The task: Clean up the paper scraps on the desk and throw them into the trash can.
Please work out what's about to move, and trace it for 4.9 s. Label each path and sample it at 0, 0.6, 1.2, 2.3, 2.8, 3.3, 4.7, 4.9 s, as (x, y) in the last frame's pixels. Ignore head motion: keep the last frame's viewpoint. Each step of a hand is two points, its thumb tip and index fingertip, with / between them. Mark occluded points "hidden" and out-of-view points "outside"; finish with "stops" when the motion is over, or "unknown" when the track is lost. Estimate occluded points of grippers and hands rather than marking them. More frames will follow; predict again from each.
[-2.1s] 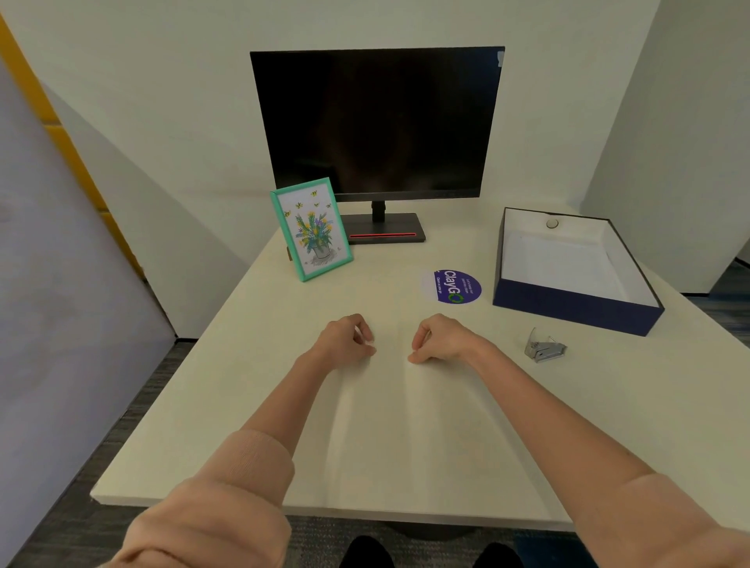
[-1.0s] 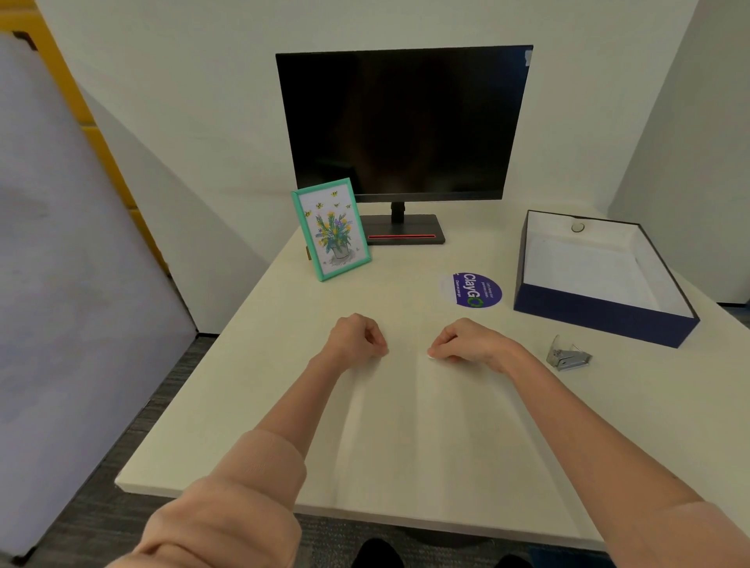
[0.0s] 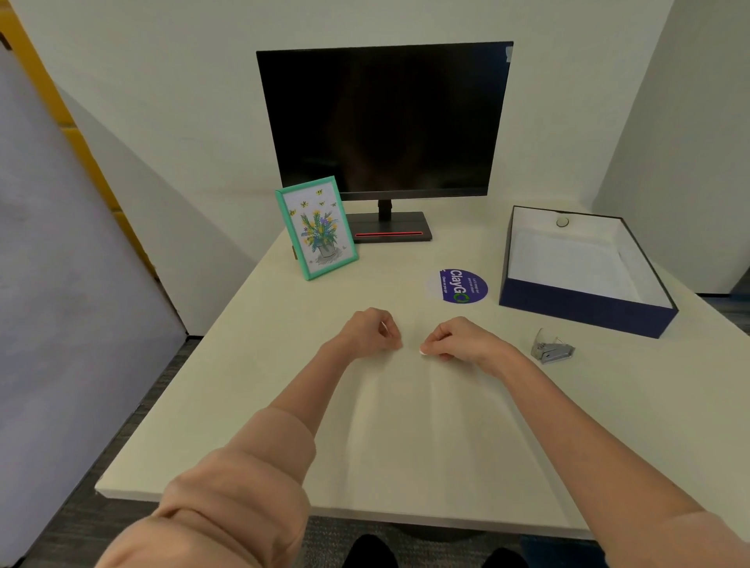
tiny white paper scrap: (422, 353) (420, 354) (417, 355) hidden (448, 309) outside hidden hidden
left hand: (399, 344)/(396, 339) (393, 342)/(391, 341) (375, 353)/(370, 350) (374, 349)/(369, 345) (384, 320)/(377, 322) outside outside outside
right hand: (419, 352)/(425, 351) (418, 353)/(423, 352) (416, 354)/(420, 354) (375, 357)/(380, 355) (448, 311)/(449, 312) outside outside outside

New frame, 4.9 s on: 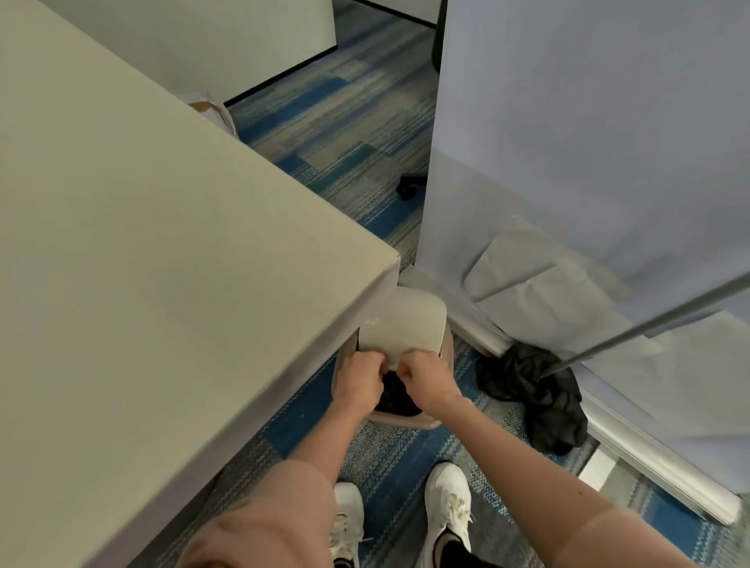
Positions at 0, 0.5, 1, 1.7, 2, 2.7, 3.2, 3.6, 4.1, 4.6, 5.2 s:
white swing lid of trash can: (403, 323) (403, 324) (401, 342) (391, 391) stops
right hand: (410, 372)/(402, 379) (409, 365)/(405, 365) (403, 357)/(408, 356) unknown

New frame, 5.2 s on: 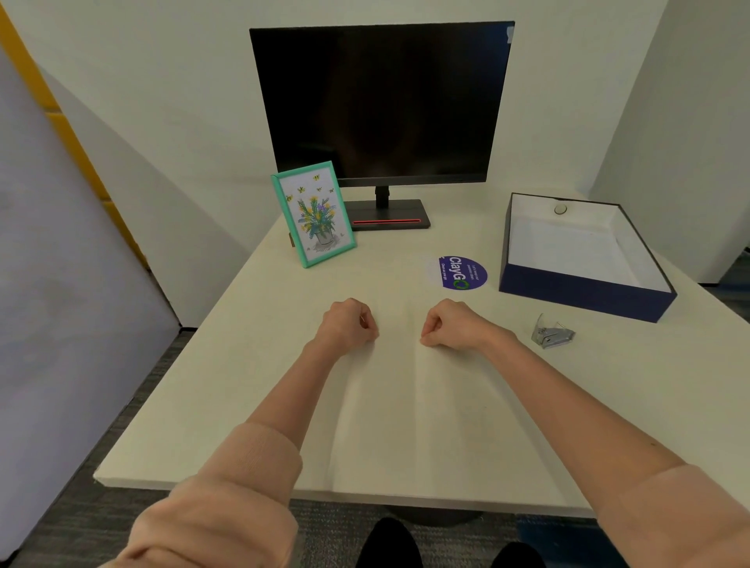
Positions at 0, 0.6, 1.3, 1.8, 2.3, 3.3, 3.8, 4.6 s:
tiny white paper scrap: hidden hidden hidden hidden hidden (435, 317) (739, 337) outside
left hand: (370, 332)/(373, 333) (378, 345)/(376, 342) (378, 344)/(377, 342) (401, 345)/(397, 345) (405, 348)/(399, 339) (399, 324)/(401, 325) (685, 338)/(693, 342) outside
right hand: (426, 341)/(424, 340) (412, 346)/(413, 338) (413, 343)/(411, 342) (412, 350)/(412, 347) (410, 354)/(412, 340) (433, 320)/(438, 324) (730, 341)/(738, 350) outside

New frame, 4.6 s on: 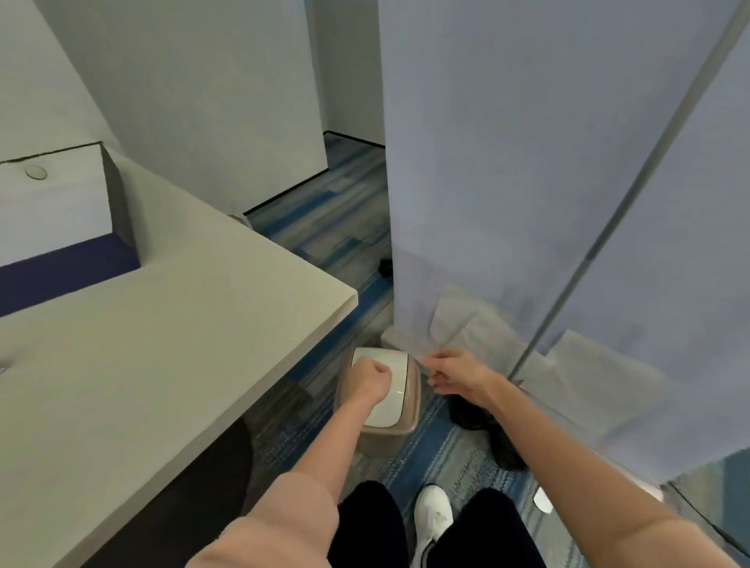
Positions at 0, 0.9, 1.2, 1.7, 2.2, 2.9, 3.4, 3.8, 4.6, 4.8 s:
white swing lid of trash can: (390, 390) (381, 362) (383, 363) (383, 388) stops
left hand: (385, 375)/(393, 378) (365, 387)/(373, 387) (363, 392)/(372, 388) (390, 355)/(388, 363) (301, 248)/(313, 254) outside outside outside outside outside
right hand: (420, 363)/(423, 367) (389, 389)/(382, 391) (393, 389)/(385, 388) (396, 347)/(396, 350) (346, 205)/(335, 218) outside outside outside outside outside

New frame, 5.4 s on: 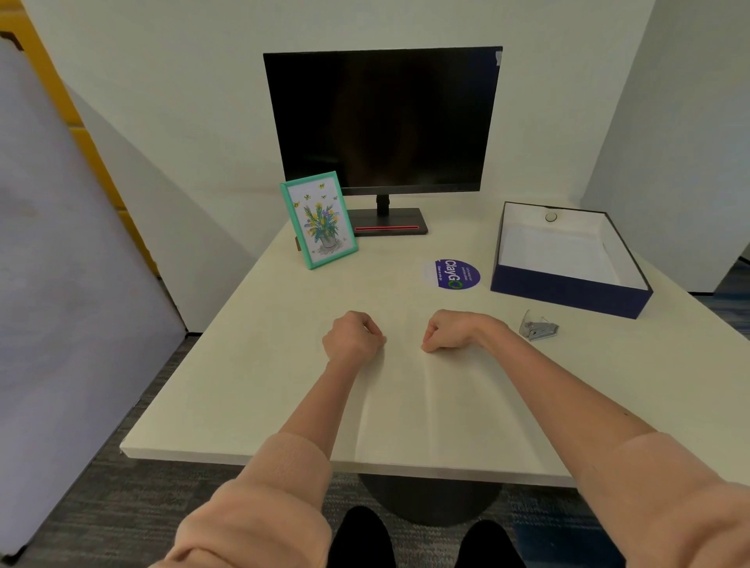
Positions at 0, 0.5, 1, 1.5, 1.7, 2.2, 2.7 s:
white swing lid of trash can: outside outside outside outside outside outside (728, 563)
tiny white paper scrap: hidden (425, 336) (520, 294) outside outside hidden hidden
left hand: (378, 339)/(380, 337) (376, 330)/(372, 334) (479, 293)/(476, 299) outside outside outside (711, 562)/outside
right hand: (426, 349)/(427, 350) (426, 337)/(426, 339) (517, 297)/(523, 300) outside outside outside outside

